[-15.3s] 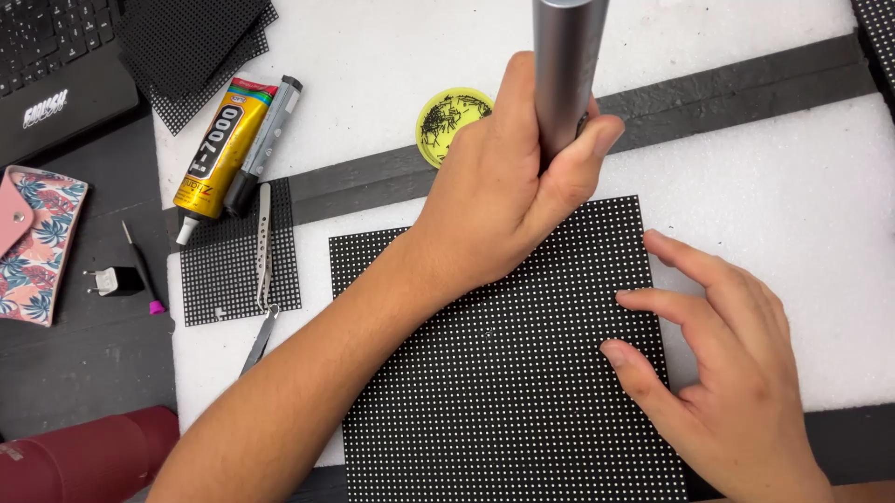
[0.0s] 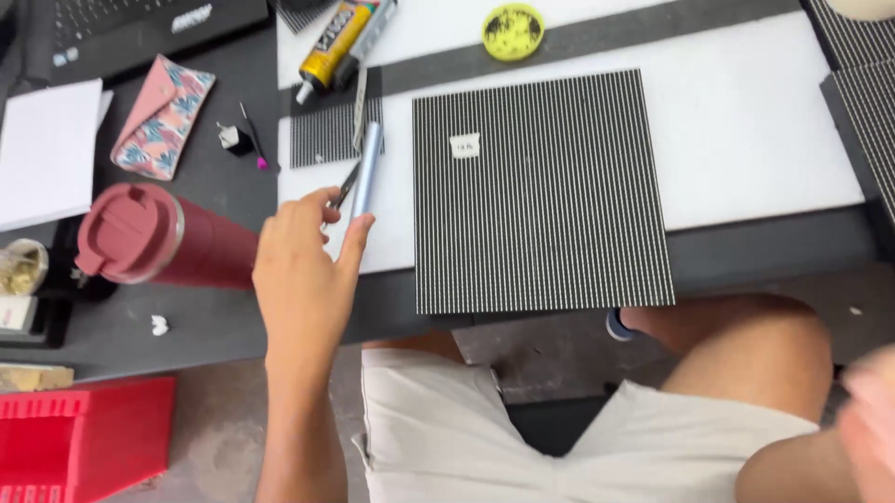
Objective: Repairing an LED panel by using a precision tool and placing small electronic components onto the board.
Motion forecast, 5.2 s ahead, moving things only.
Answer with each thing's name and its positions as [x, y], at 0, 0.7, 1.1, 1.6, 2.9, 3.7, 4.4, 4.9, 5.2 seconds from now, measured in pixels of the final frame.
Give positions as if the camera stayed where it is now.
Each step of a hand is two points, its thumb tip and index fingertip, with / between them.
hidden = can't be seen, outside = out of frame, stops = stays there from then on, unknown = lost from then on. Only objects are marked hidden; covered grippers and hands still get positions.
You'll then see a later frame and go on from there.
silver pen-shaped electric screwdriver: [366, 175] [368, 56] outside [746, 46] [702, 90] [690, 90] stops
left hand: [363, 224]/[339, 197] [381, 69]/[395, 74] outside [698, 12]/outside [521, 6]/[529, 5] [561, 24]/[558, 25] [540, 17]/[537, 21] [520, 15]/[534, 16] [524, 0]/outside

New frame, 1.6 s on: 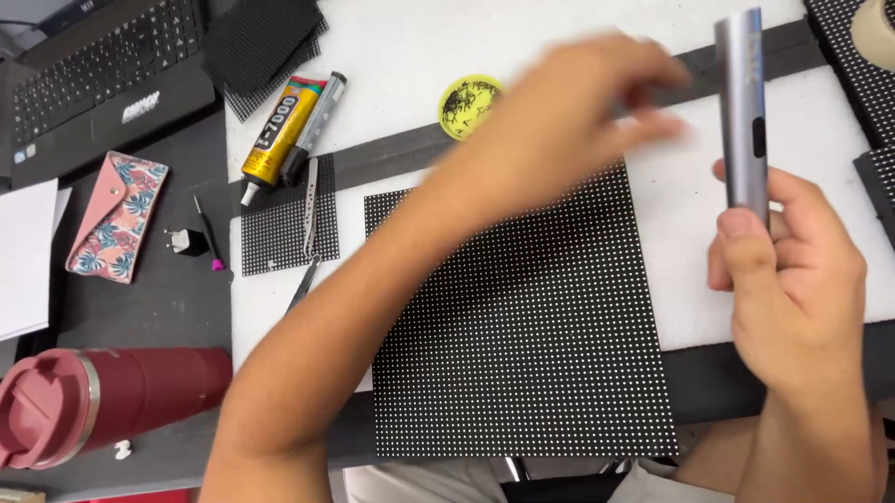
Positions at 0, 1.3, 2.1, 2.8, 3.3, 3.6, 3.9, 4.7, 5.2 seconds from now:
silver pen-shaped electric screwdriver: [745, 147] [695, 186] [680, 186] [676, 185] stops
left hand: [673, 128]/[661, 103] [474, 82]/[483, 80] [521, 101]/[519, 100] [494, 99]/[492, 103] [468, 102]/[485, 102] [467, 91]/[486, 82] [470, 157]/[489, 131] [474, 174]/[488, 153] [481, 164]/[494, 156]
right hand: [730, 215]/[732, 172] [686, 215]/[710, 188] [667, 217]/[690, 189] [669, 218]/[689, 189] [667, 219]/[689, 186] [668, 218]/[689, 189] stops

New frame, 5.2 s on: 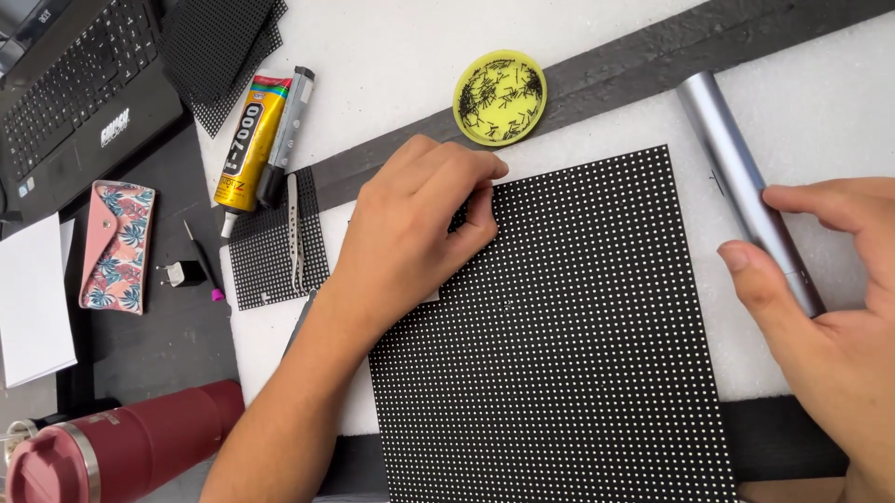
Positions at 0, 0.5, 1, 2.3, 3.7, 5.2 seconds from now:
left hand: [480, 185]/[494, 179] [468, 208]/[502, 175] [450, 157]/[467, 139] [488, 81]/[493, 88] [500, 176]/[536, 140] [517, 86]/[518, 81]

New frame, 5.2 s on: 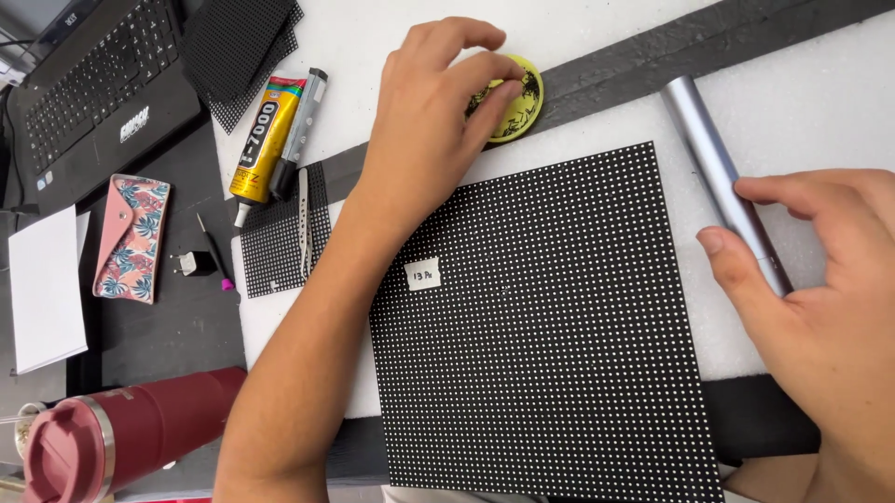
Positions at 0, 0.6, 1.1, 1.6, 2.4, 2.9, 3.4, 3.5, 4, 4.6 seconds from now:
left hand: [514, 85]/[515, 81] [521, 74]/[509, 81] [507, 93]/[508, 96] [550, 145]/[550, 155] [572, 127]/[574, 130] [640, 124]/[633, 129] [657, 128]/[650, 132] [655, 129]/[650, 131] [656, 122]/[636, 128] [632, 144]/[633, 143]

